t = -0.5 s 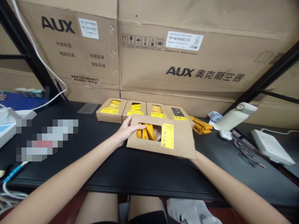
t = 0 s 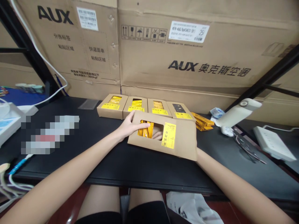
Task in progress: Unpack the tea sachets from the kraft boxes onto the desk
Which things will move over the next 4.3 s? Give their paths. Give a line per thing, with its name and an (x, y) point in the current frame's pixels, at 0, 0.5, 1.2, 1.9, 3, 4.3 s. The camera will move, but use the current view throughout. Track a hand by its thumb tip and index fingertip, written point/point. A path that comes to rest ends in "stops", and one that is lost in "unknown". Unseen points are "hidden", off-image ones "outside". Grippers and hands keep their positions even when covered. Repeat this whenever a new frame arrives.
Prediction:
kraft window box with yellow label: (162, 135) (160, 133) (153, 126) (153, 128) (154, 128) (155, 131)
orange tea sachet: hidden hidden hidden (198, 118) (203, 111) (197, 123)
left hand: (150, 125)/(144, 115) (146, 123)/(141, 113) (142, 119)/(137, 110) (143, 120)/(138, 111) stops

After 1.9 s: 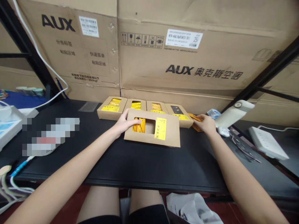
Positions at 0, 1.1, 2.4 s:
orange tea sachet: (196, 118) (200, 111) (194, 123)
right hand: (192, 119)/(195, 117) (197, 113)/(200, 113) (193, 117)/(191, 117)

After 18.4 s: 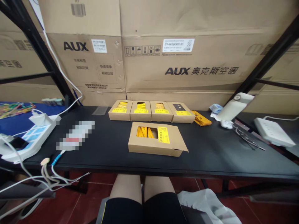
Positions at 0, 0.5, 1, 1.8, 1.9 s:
orange tea sachet: (201, 117) (201, 117) (201, 117) (200, 115) (201, 110)

